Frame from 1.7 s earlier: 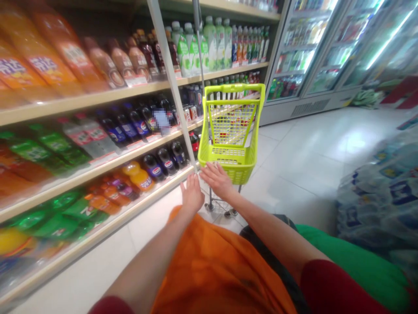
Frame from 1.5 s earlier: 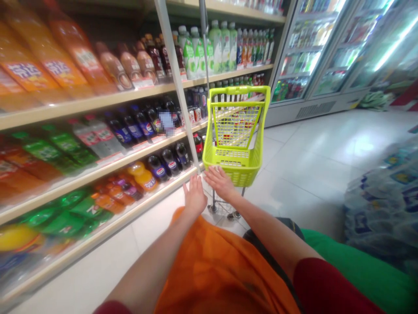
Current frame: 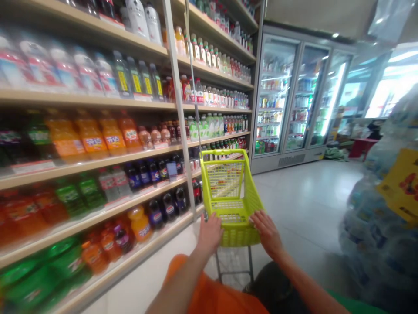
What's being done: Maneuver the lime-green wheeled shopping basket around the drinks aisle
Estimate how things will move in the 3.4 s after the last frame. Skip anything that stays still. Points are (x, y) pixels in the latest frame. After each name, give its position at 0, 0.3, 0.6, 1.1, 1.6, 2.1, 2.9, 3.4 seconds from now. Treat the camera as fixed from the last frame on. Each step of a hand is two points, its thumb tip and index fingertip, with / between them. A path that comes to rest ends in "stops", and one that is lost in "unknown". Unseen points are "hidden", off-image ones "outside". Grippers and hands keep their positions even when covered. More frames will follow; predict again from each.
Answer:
lime-green wheeled shopping basket: (230, 199) (228, 201) (227, 201) (233, 205) (242, 202) (235, 201) (229, 210) (220, 209)
small white wiping cloth: hidden hidden (246, 224) (260, 228) (280, 218) (276, 227) (276, 224) (251, 210)
left hand: (223, 228)/(222, 222) (215, 225)/(216, 226) (212, 226)/(213, 229) (243, 238)/(241, 241) (254, 236)/(249, 229) (271, 236)/(264, 230) (223, 215)/(221, 202) (222, 223)/(221, 203)
right hand: (258, 225)/(252, 217) (238, 231)/(229, 224) (250, 229)/(243, 220) (266, 235)/(258, 226) (284, 223)/(277, 215) (282, 235)/(273, 223) (282, 232)/(277, 221) (259, 216)/(252, 207)

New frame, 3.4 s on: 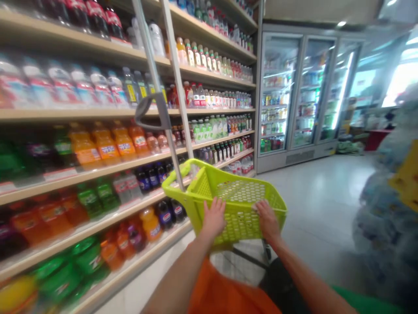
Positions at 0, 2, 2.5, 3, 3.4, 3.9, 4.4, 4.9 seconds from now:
small white wiping cloth: (256, 208) hidden hidden (199, 200) (218, 202) (227, 203) (234, 207) (250, 206)

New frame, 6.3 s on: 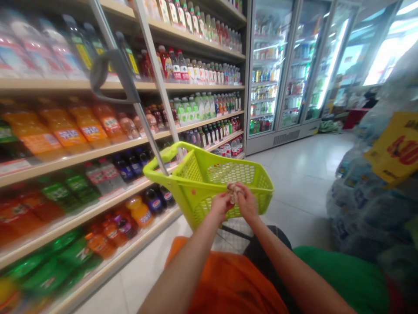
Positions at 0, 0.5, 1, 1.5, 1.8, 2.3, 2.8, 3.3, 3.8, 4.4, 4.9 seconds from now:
small white wiping cloth: (234, 193) (271, 184) (266, 186) (255, 185) (230, 185) (219, 186) (214, 185) (218, 184) (192, 180) (187, 178) (190, 182)
left hand: (234, 196)/(233, 194) (216, 194)/(216, 181) (209, 200)/(208, 183) (209, 202)/(209, 184) (196, 197)/(198, 181) (190, 199)/(191, 182) (210, 197)/(214, 181) (215, 189)/(219, 180) (192, 188)/(198, 180) (184, 186)/(191, 178) (194, 180)/(193, 178)
right hand: (239, 191)/(235, 185) (273, 190)/(269, 178) (269, 192)/(260, 182) (260, 189)/(252, 183) (235, 191)/(227, 180) (224, 190)/(218, 182) (220, 199)/(217, 178) (225, 199)/(222, 180) (226, 201)/(222, 184) stops

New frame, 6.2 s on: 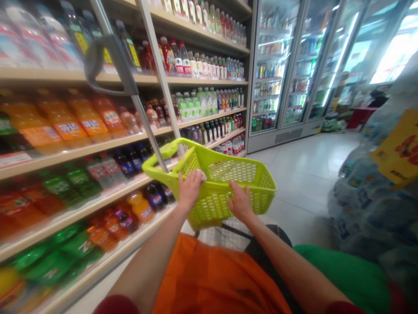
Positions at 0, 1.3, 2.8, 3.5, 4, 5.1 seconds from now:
lime-green wheeled shopping basket: (214, 182) (213, 185) (215, 184) (221, 187) (222, 188) (215, 190)
small white wiping cloth: (200, 176) (219, 183) (250, 185) (219, 184) (199, 180) (146, 121)
left hand: (200, 181)/(202, 174) (211, 197)/(209, 180) (207, 195)/(204, 178) (209, 198)/(207, 180) (196, 195)/(195, 178) (166, 191)/(163, 173)
right hand: (232, 199)/(229, 182) (220, 187)/(215, 180) (252, 190)/(249, 180) (223, 189)/(217, 179) (204, 189)/(197, 178) (157, 136)/(139, 120)

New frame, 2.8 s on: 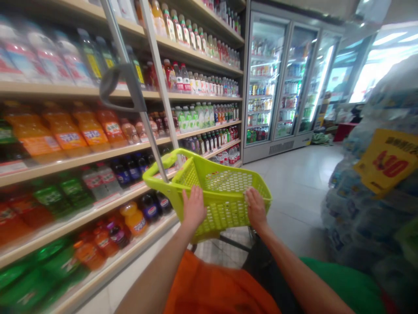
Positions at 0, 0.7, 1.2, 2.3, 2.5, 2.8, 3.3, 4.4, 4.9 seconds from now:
lime-green wheeled shopping basket: (212, 194) (219, 197) (219, 198) (212, 200) (208, 204) (210, 201) (212, 200) (214, 196) (212, 196)
small white wiping cloth: (246, 195) (216, 194) (198, 190) (151, 135) (140, 125) (157, 172) (161, 177) (173, 212) (170, 191)
left hand: (204, 205)/(202, 188) (207, 208)/(205, 190) (194, 205)/(193, 188) (165, 201)/(162, 183) (164, 202)/(162, 183) (164, 202)/(162, 183) (163, 203)/(162, 183) (178, 216)/(177, 217) (169, 222)/(168, 209)
right hand: (249, 200)/(245, 190) (220, 199)/(215, 189) (202, 199)/(195, 188) (161, 148)/(145, 134) (152, 139)/(135, 130) (167, 180)/(153, 178) (170, 185)/(158, 182) (176, 221)/(167, 209) (174, 203)/(165, 197)

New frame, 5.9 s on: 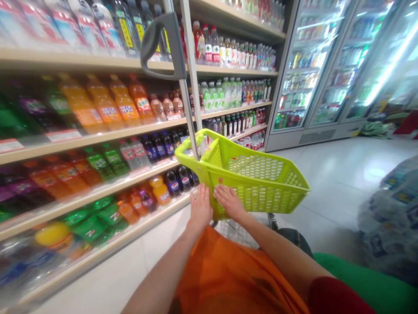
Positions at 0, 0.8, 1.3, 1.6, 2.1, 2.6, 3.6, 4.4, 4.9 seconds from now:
small white wiping cloth: (217, 191) (245, 181) (251, 196) (263, 186) (277, 186) (283, 190) (290, 204) (278, 191) (256, 196)
left hand: (207, 207)/(208, 188) (227, 202)/(229, 184) (240, 206)/(244, 188) (249, 203)/(253, 186) (257, 205)/(262, 188) (267, 209)/(274, 191) (282, 217)/(289, 200) (257, 204)/(264, 189) (242, 205)/(250, 190)
right hand: (220, 200)/(214, 194) (249, 191)/(243, 181) (254, 204)/(247, 196) (267, 195)/(260, 186) (280, 197)/(274, 188) (287, 203)/(281, 192) (298, 215)/(289, 202) (282, 203)/(276, 192) (262, 205)/(252, 196)

